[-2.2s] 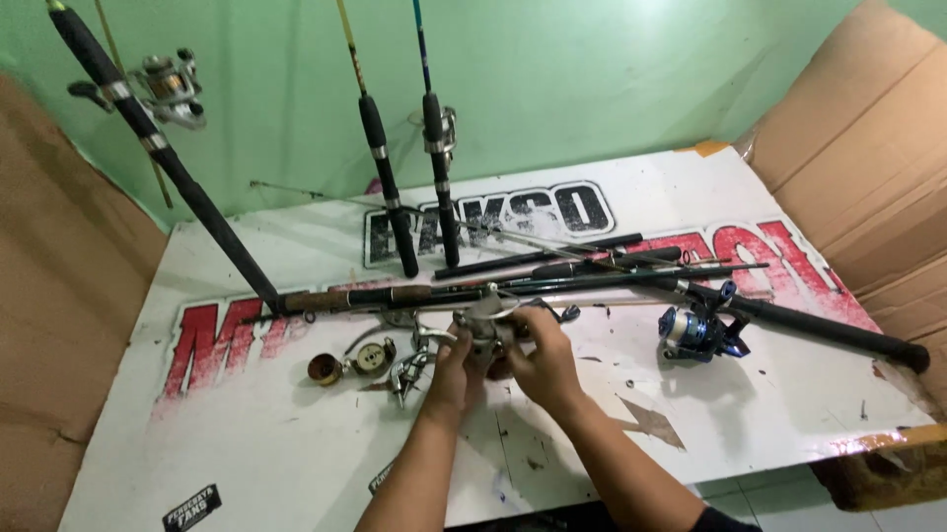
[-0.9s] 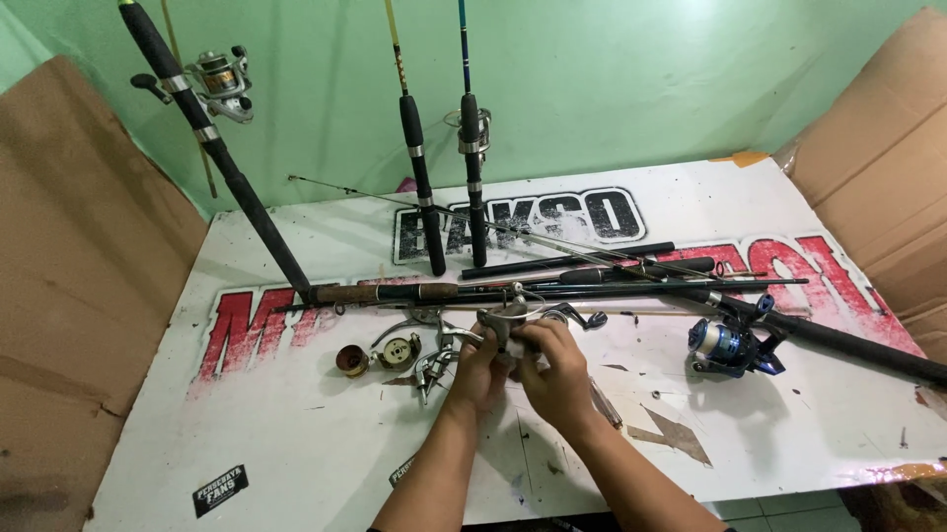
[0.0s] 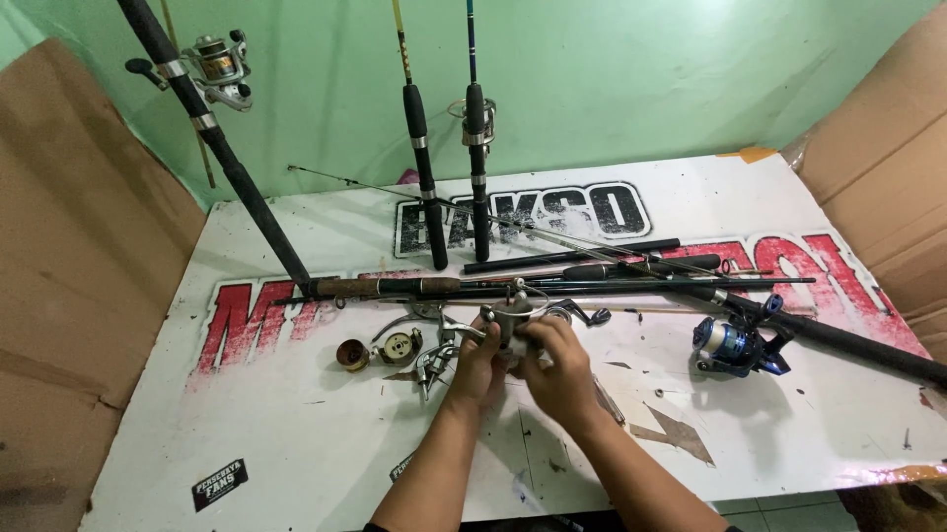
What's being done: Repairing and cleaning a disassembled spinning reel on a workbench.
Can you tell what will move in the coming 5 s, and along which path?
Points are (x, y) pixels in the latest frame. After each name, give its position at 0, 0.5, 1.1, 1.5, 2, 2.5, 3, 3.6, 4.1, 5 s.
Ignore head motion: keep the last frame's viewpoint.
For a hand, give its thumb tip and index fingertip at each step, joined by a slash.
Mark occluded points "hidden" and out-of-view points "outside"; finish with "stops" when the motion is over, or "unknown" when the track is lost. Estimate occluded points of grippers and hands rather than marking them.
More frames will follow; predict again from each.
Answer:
small grey cleaning rag: (518, 343) (521, 338) (517, 336) (529, 330) (516, 334) (535, 337) (535, 330) (523, 335) stops
left hand: (498, 317)/(509, 302) (498, 321)/(510, 310) (500, 319)/(513, 302) (502, 325)/(509, 305) (497, 322)/(509, 302) (505, 326)/(521, 311) (502, 329)/(515, 308) (515, 332)/(515, 305) (514, 332)/(510, 304) (504, 337)/(508, 307)
right hand: (526, 341)/(518, 329) (523, 341)/(518, 326) (524, 341)/(513, 326) (530, 334)/(525, 318) (521, 343)/(518, 328) (529, 340)/(527, 328) (537, 335)/(536, 322) (531, 341)/(528, 331) (535, 336)/(532, 326) (526, 340)/(521, 327)

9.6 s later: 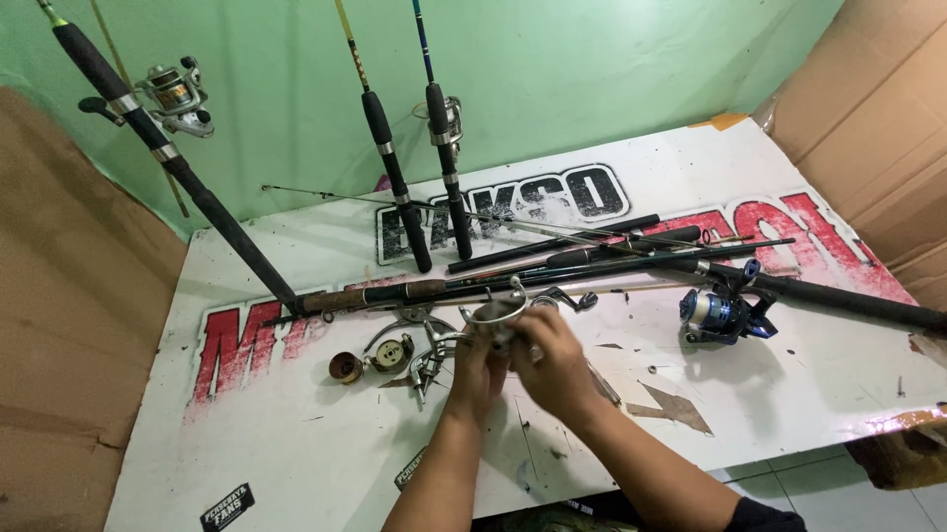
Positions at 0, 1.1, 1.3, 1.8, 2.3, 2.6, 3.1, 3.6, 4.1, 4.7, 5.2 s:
silver spinning reel body: (496, 322) (475, 325) (488, 324) (491, 326) (481, 323) (486, 321) (486, 319) (485, 323) (477, 318) (477, 310) (481, 330)
small grey cleaning rag: (505, 334) (540, 315) (529, 308) (517, 326) (496, 314) (523, 323) (515, 317) (512, 303) (506, 312) (531, 313) (525, 327)
left hand: (483, 321)/(499, 307) (472, 322)/(477, 302) (495, 328)/(492, 306) (503, 330)/(490, 308) (509, 321)/(484, 299) (497, 317)/(486, 299) (502, 321)/(482, 305) (530, 327)/(514, 311) (503, 311)/(481, 305) (499, 312)/(477, 300) (499, 347)/(477, 329)
right hand: (512, 335)/(503, 321) (540, 322)/(533, 314) (536, 324)/(526, 308) (529, 337)/(511, 325) (506, 326)/(493, 311) (538, 321)/(523, 315) (528, 328)/(513, 314) (519, 315)/(510, 293) (512, 328)/(505, 309) (534, 328)/(529, 316) (529, 336)/(527, 320)

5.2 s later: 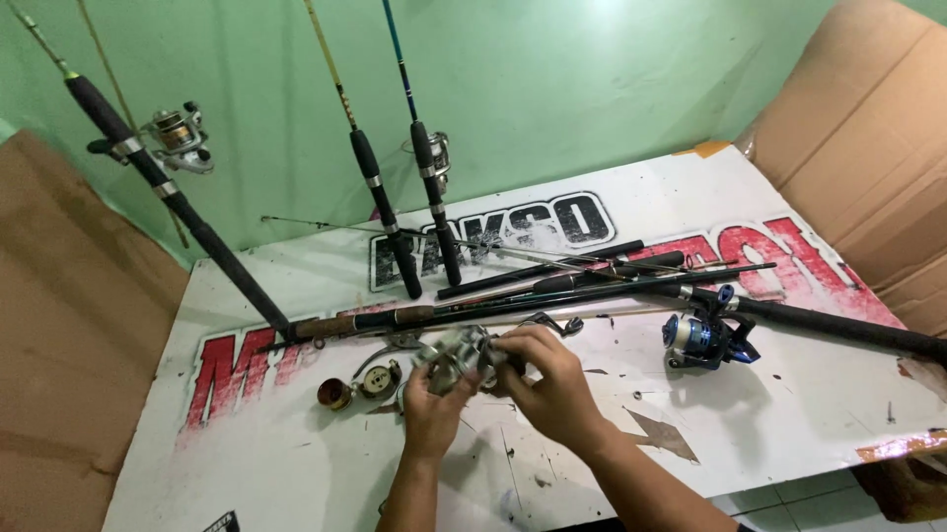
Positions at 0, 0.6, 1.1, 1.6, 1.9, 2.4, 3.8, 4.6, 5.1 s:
silver spinning reel body: (456, 358) (456, 364) (444, 363) (460, 366) (437, 368) (453, 373) (472, 356) (463, 351) (463, 353)
small grey cleaning rag: (493, 355) (499, 354) (502, 373) (495, 349) (477, 380) (487, 374) (489, 361) stops
left hand: (472, 374)/(453, 357) (475, 376)/(460, 365) (453, 372)/(442, 364) (476, 378)/(460, 359) (427, 376)/(424, 354) (417, 375)/(437, 359) (437, 351)/(463, 344) (461, 373)/(462, 331) (446, 356)/(465, 338)
right hand: (497, 364)/(494, 348) (496, 369)/(494, 353) (501, 387)/(497, 368) (494, 360)/(493, 345) (485, 393)/(478, 375) (485, 385)/(479, 374) (496, 376)/(486, 353) (505, 350)/(496, 341) (494, 368)/(490, 360)

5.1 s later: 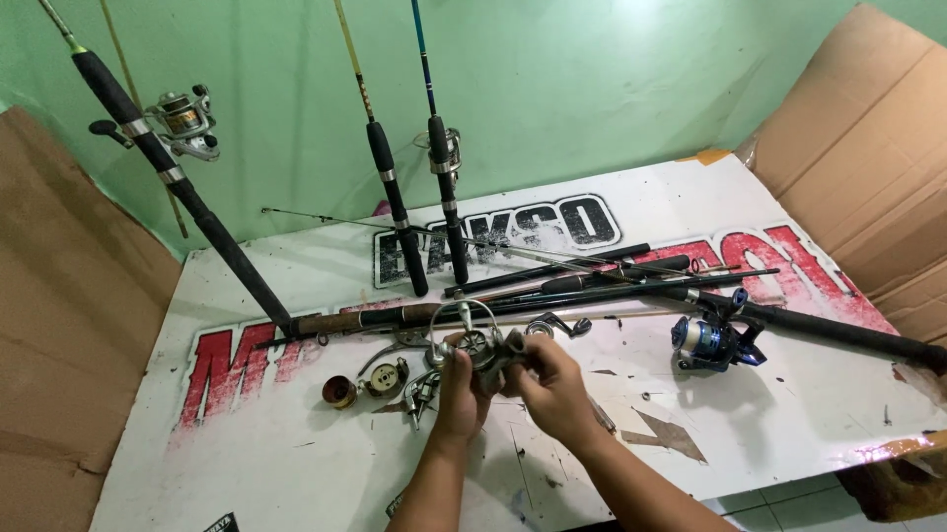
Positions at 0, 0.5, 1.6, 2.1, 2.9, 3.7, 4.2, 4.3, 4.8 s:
silver spinning reel body: (475, 350) (478, 352) (480, 346) (486, 351) (492, 360) stops
left hand: (459, 352)/(476, 335) (464, 357)/(481, 338) (465, 352)/(475, 335) (476, 352)/(487, 335) (493, 364)/(498, 343) (525, 387)/(519, 363) (491, 366)/(493, 349) (485, 365)/(490, 348) (492, 365)/(499, 349)
right hand: (508, 365)/(504, 357) (517, 362)/(521, 338) (516, 366)/(510, 346) (529, 347)/(523, 328) (528, 351)/(514, 329) (518, 353)/(495, 344) (526, 367)/(514, 349) (523, 374)/(508, 358) (529, 353)/(516, 335)

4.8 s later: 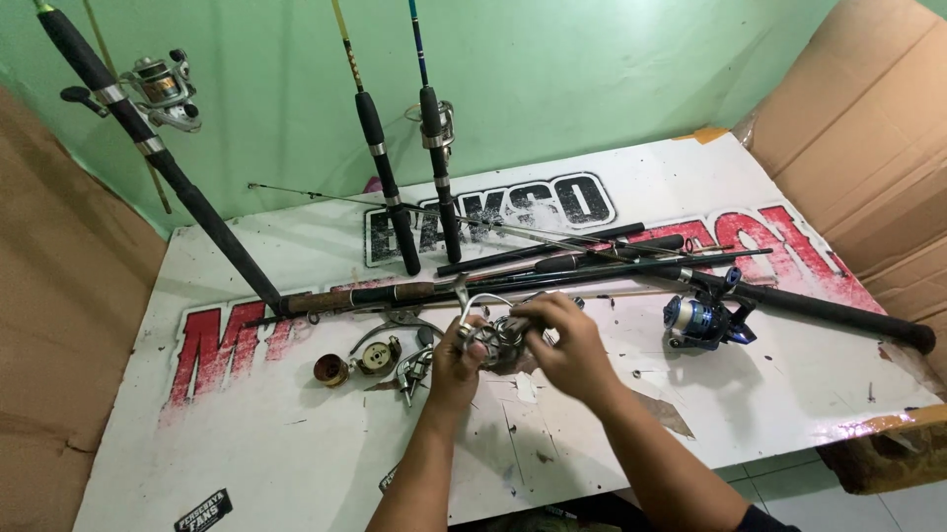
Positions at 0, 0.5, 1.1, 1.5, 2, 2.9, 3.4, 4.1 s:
silver spinning reel body: (485, 338) (489, 341) (474, 335) (479, 332) (483, 329) (473, 330) (477, 332) (472, 319)
small grey cleaning rag: (512, 330) (497, 344) (481, 342) (487, 330) (503, 302) (512, 302) (512, 298) (505, 338)
left hand: (486, 343)/(493, 327) (524, 362)/(516, 345) (506, 345)/(493, 319) (509, 351)/(502, 323) (487, 345)/(485, 322) (466, 333)/(474, 310) (460, 331)/(476, 308) (457, 336)/(458, 301)
right hand: (524, 331)/(511, 312) (509, 335)/(490, 324) (491, 332)/(479, 321) (503, 323)/(488, 305) (529, 314)/(518, 295) (528, 324)/(522, 307) (529, 321)/(521, 301) (510, 349)/(503, 329)

